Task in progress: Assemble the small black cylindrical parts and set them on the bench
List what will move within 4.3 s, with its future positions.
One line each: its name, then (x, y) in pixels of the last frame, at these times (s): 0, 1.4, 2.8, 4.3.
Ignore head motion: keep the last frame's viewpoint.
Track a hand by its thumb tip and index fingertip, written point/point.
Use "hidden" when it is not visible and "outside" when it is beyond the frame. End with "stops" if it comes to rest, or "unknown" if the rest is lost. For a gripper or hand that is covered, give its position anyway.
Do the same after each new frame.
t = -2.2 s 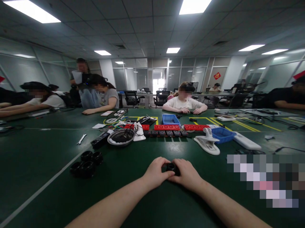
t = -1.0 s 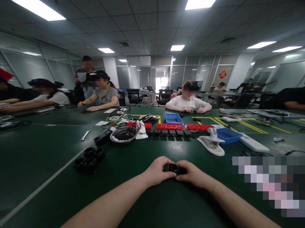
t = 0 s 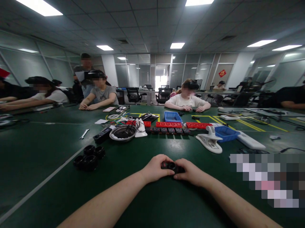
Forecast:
right hand: (174, 178)/(175, 173) (170, 177)/(171, 165) (172, 173)/(174, 167) (172, 178)/(175, 171)

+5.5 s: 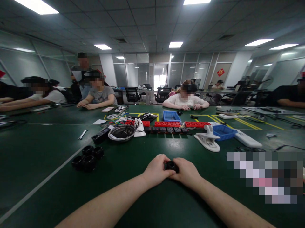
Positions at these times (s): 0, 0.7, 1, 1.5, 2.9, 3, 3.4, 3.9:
right hand: (169, 176)/(174, 169) (173, 178)/(175, 171) (169, 175)/(174, 169) (174, 178)/(172, 171) (170, 175)/(173, 168) (170, 178)/(171, 167) (174, 177)/(173, 171) (170, 177)/(169, 165)

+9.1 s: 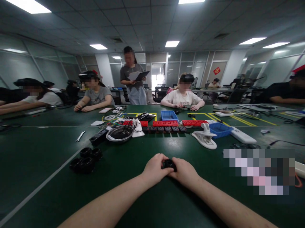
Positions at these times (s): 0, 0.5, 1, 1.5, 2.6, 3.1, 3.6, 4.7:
right hand: (168, 172)/(172, 167) (173, 175)/(171, 169) (167, 176)/(171, 167) (172, 177)/(169, 170) (173, 174)/(172, 170) (170, 178)/(167, 165) (168, 173)/(173, 168) (175, 162)/(179, 168)

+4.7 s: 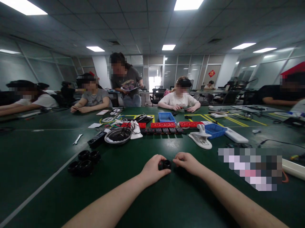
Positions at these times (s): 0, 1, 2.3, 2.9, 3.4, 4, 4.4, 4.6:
right hand: (172, 162)/(177, 167) (164, 175)/(165, 162) (169, 172)/(165, 166) (167, 175)/(165, 165) (166, 173)/(170, 167) (168, 173)/(169, 167) (166, 173)/(166, 164) (169, 174)/(166, 167)

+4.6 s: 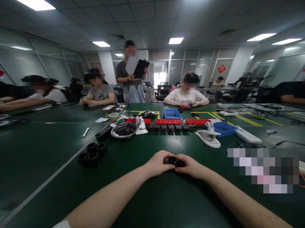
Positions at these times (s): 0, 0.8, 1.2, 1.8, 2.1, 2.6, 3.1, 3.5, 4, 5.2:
left hand: (175, 168)/(175, 158) (175, 168)/(173, 159) (174, 168)/(175, 157) (173, 165)/(174, 157) (171, 165)/(174, 156) (173, 164)/(168, 158) (174, 166)/(175, 157) (174, 165)/(171, 158) stops

